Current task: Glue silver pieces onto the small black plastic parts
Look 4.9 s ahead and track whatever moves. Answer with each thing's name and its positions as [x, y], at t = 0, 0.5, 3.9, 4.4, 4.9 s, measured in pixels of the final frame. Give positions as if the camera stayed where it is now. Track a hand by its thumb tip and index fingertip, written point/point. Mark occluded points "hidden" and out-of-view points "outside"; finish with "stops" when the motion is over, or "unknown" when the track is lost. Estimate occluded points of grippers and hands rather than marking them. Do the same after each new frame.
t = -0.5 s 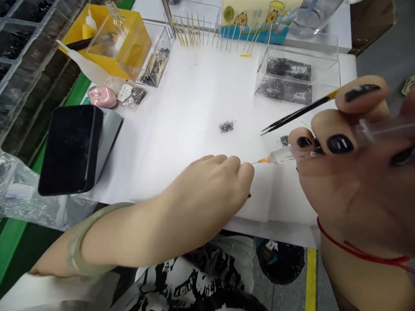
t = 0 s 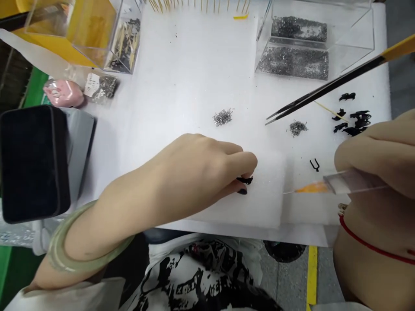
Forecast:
clear glue syringe with orange needle tip: hidden [405, 143] hidden hidden [308, 148]
left hand: [236, 180]/[239, 179] [230, 172]/[244, 181] [241, 179]/[228, 193] [234, 186]/[231, 194] [233, 176]/[227, 191]

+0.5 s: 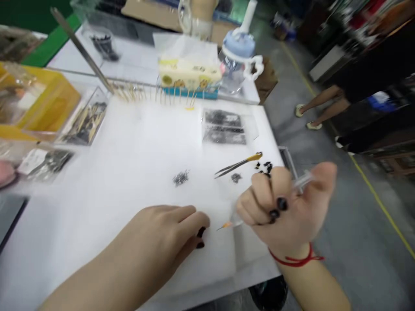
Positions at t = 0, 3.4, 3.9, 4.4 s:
clear glue syringe with orange needle tip: [263, 206] hidden hidden [238, 200]
left hand: [191, 226]/[204, 232] [200, 233]/[189, 251] [196, 239]/[193, 251] [193, 232]/[188, 250]

